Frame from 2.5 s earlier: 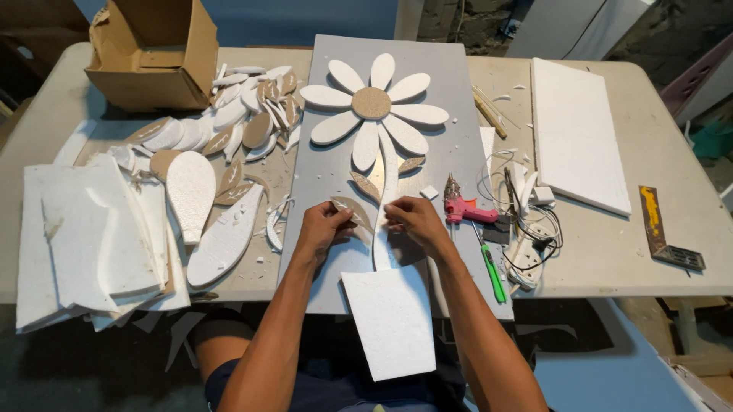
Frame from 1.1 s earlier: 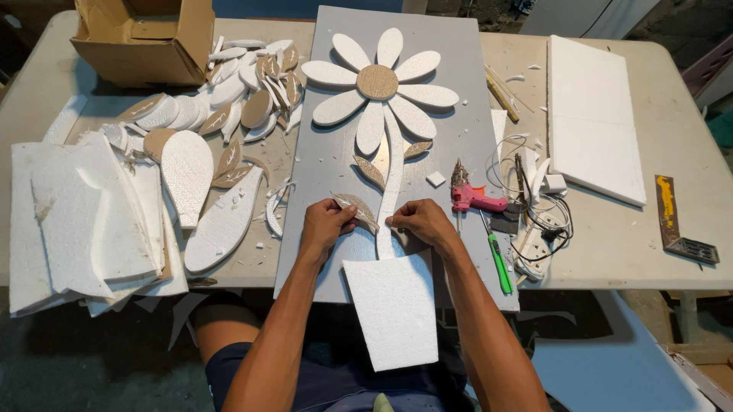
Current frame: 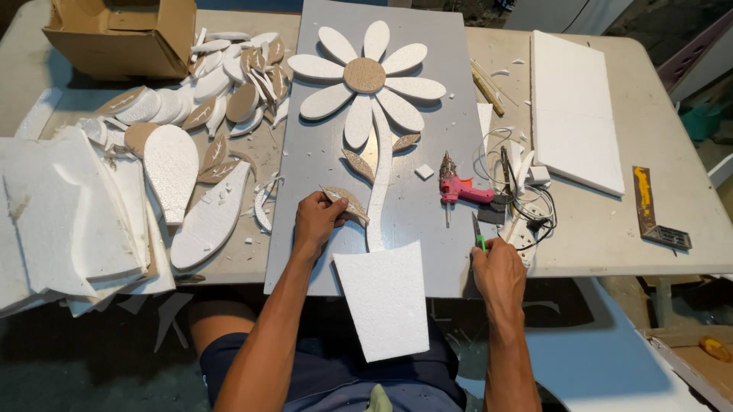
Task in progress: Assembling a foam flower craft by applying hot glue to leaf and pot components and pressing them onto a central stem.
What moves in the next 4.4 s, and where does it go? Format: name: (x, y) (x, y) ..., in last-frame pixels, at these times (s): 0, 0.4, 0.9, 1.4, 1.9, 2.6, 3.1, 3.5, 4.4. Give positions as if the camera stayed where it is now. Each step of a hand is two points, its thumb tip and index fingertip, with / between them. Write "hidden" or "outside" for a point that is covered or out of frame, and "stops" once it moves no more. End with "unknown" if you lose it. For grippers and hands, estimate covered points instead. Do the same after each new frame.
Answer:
brown foam leaf with white veins: (345, 203) (346, 204) (346, 215) (349, 219) (348, 218) (350, 206) (332, 201) (327, 199) (326, 199)
green-handled knife: (480, 239) (457, 233) (426, 240) (426, 240) (382, 216) (373, 211) (375, 223) (363, 231) (360, 230)
left hand: (347, 200)/(340, 202) (347, 201)/(340, 203) (349, 212)/(341, 211) (351, 216)/(342, 216) (349, 214)/(342, 215) (364, 216)/(352, 212) (349, 207)/(337, 204) (345, 204)/(332, 202) (342, 204)/(330, 201)
right hand: (477, 249)/(485, 249) (450, 249)/(457, 245) (404, 258)/(427, 245) (402, 258)/(426, 243) (377, 234)/(380, 244) (370, 230)/(373, 238) (375, 240)/(375, 228) (367, 246)/(368, 238) (361, 248)/(364, 234)

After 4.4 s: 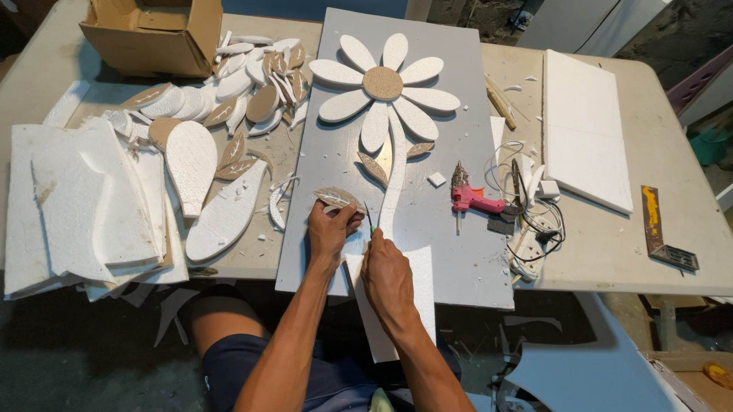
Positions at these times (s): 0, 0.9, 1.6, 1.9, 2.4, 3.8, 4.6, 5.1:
brown foam leaf with white veins: (340, 199) (354, 203) (357, 207) (358, 207) (355, 205) (377, 187) (377, 186) (374, 182)
green-handled knife: (372, 231) (450, 202) (455, 223) stops
pink hot glue gun: (470, 197) (470, 197) (470, 197) (466, 191) (495, 170) (457, 203) stops
left hand: (356, 205)/(343, 202) (366, 211)/(351, 209) (371, 215)/(353, 212) (371, 215)/(353, 211) (368, 214)/(350, 208) (388, 190)/(381, 187) (389, 188)/(382, 187) (386, 184)/(379, 183)
right hand: (373, 249)/(376, 235) (431, 216)/(432, 211) (391, 228)/(391, 231) (482, 209)/(484, 179) (496, 188)/(501, 160) (448, 209)/(446, 213) (453, 204)/(450, 215) (447, 207)/(452, 213)

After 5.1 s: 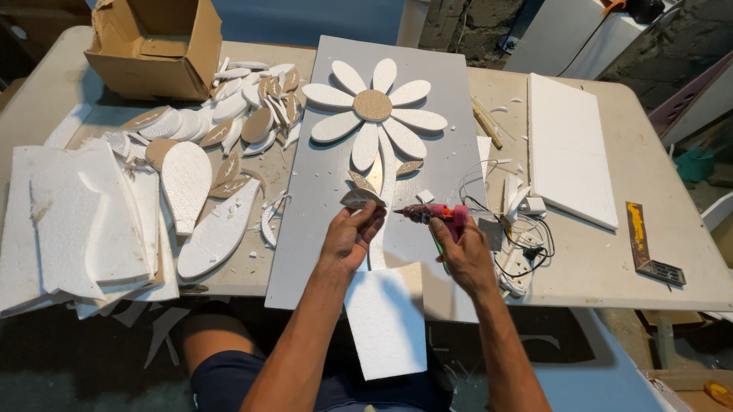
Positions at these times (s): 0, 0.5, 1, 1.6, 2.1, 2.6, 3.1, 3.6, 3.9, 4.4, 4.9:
brown foam leaf with white veins: (362, 199) (334, 206) (339, 217) (341, 216) (345, 217) stops
pink hot glue gun: (442, 215) (454, 214) (454, 214) (454, 214) (455, 210) (500, 192) (501, 192) (503, 192) (483, 193) (468, 208) (467, 212)
left hand: (373, 201)/(367, 200) (347, 212)/(331, 206) (354, 224)/(347, 223) (356, 222)/(348, 223) stops
right hand: (430, 223)/(437, 229) (393, 243)/(403, 242) (363, 242)/(384, 244) (362, 241)/(380, 242) (456, 234)/(465, 213) (511, 225)/(509, 218) (501, 225)/(499, 213) (490, 228)/(499, 199) (475, 223)/(482, 203) (467, 222)/(467, 225) (537, 249)/(534, 248)

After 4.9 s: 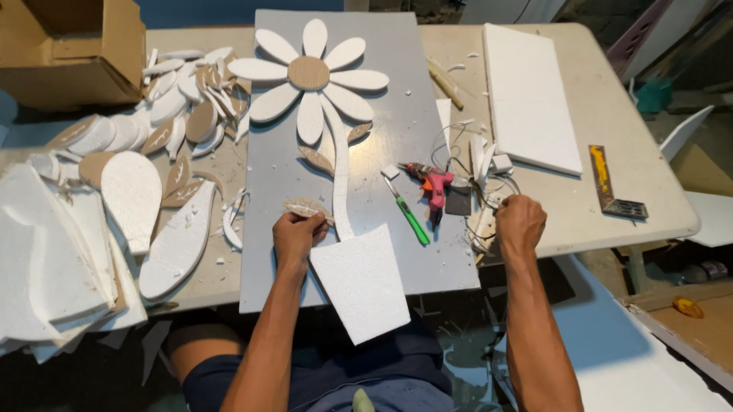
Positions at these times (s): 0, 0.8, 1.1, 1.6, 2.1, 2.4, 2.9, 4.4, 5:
brown foam leaf with white veins: (309, 211) (304, 208) (305, 208) (303, 207) (304, 206) (303, 201) (296, 192) (315, 164) (311, 160)
white foam flower with stem and pot: (341, 172) (341, 172) (341, 172) (338, 170) (338, 169) (335, 164) (335, 148) (366, 133) (365, 129)
left hand: (323, 213)/(312, 215) (320, 214)/(311, 212) (320, 214)/(308, 214) (320, 213)/(309, 213) (320, 212)/(309, 211) (313, 204)/(307, 209) (326, 203)/(324, 205) (346, 178)/(336, 175) (348, 185)/(340, 182)
right hand: (505, 208)/(503, 207) (533, 208)/(538, 191) (358, 231)/(369, 223) (333, 230)/(353, 233) (324, 229)/(352, 235) (330, 221)/(350, 220) (328, 219)/(343, 209) (353, 208)/(354, 174) (351, 203)/(353, 168)

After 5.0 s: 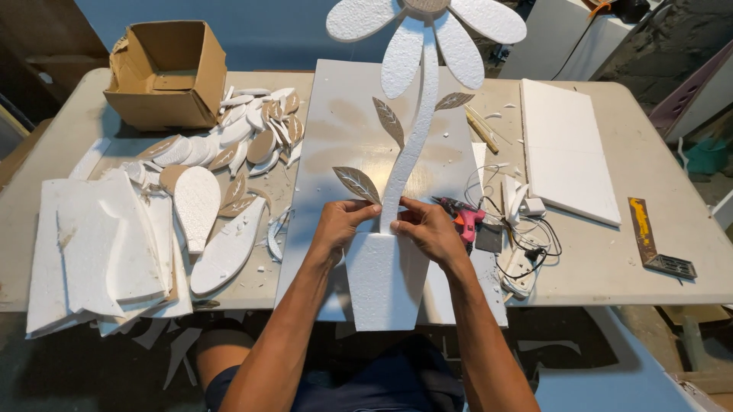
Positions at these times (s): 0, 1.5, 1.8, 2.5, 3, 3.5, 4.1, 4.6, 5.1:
brown foam leaf with white veins: (357, 184) (353, 209) (350, 217) (349, 213) (352, 212) (352, 211) stops
white foam flower with stem and pot: (407, 161) (396, 185) (392, 189) (395, 189) (396, 189) (394, 184) stops
left hand: (388, 208)/(380, 206) (329, 221)/(323, 220) (341, 213)/(341, 218) (368, 227)/(359, 226) (366, 225)/(359, 227) (317, 239)/(322, 234) (321, 239)/(317, 237) (330, 243)/(324, 236) (324, 238)/(327, 236)
right hand: (388, 225)/(393, 194) (384, 247)/(384, 224) (378, 250)/(381, 230) (378, 248)/(380, 228) (380, 247)/(381, 226) (384, 243)/(387, 223) (401, 234)/(407, 228) (402, 214)/(398, 205) (402, 216)/(401, 208)

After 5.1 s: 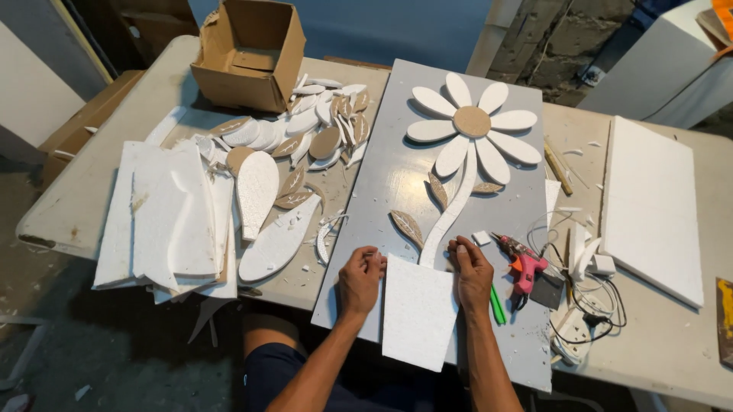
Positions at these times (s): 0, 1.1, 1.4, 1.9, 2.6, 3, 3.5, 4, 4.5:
brown foam leaf with white veins: (293, 200) (426, 243) (443, 255) (357, 184) (334, 180) (322, 177) stops
brown foam leaf with white veins: (287, 147) (287, 147) (287, 147) (287, 147) (329, 157) (448, 227) (459, 244) stops
white bulb-shaped foam cutout: (258, 191) (258, 191) (258, 191) (267, 180) (288, 197) stops
left hand: (377, 255)/(379, 252) (421, 231)/(433, 230) (432, 254)/(426, 245) (294, 209)/(285, 211) (338, 145)/(326, 138) (411, 211)/(409, 202) (358, 235)/(360, 233) (361, 239)/(363, 238) (362, 239)/(363, 239)
right hand: (459, 247)/(458, 237) (469, 242)/(472, 230) (457, 257)/(466, 242) (362, 199)/(374, 176) (424, 239)/(426, 228) (452, 235)/(454, 227) (464, 250)/(469, 246) stops

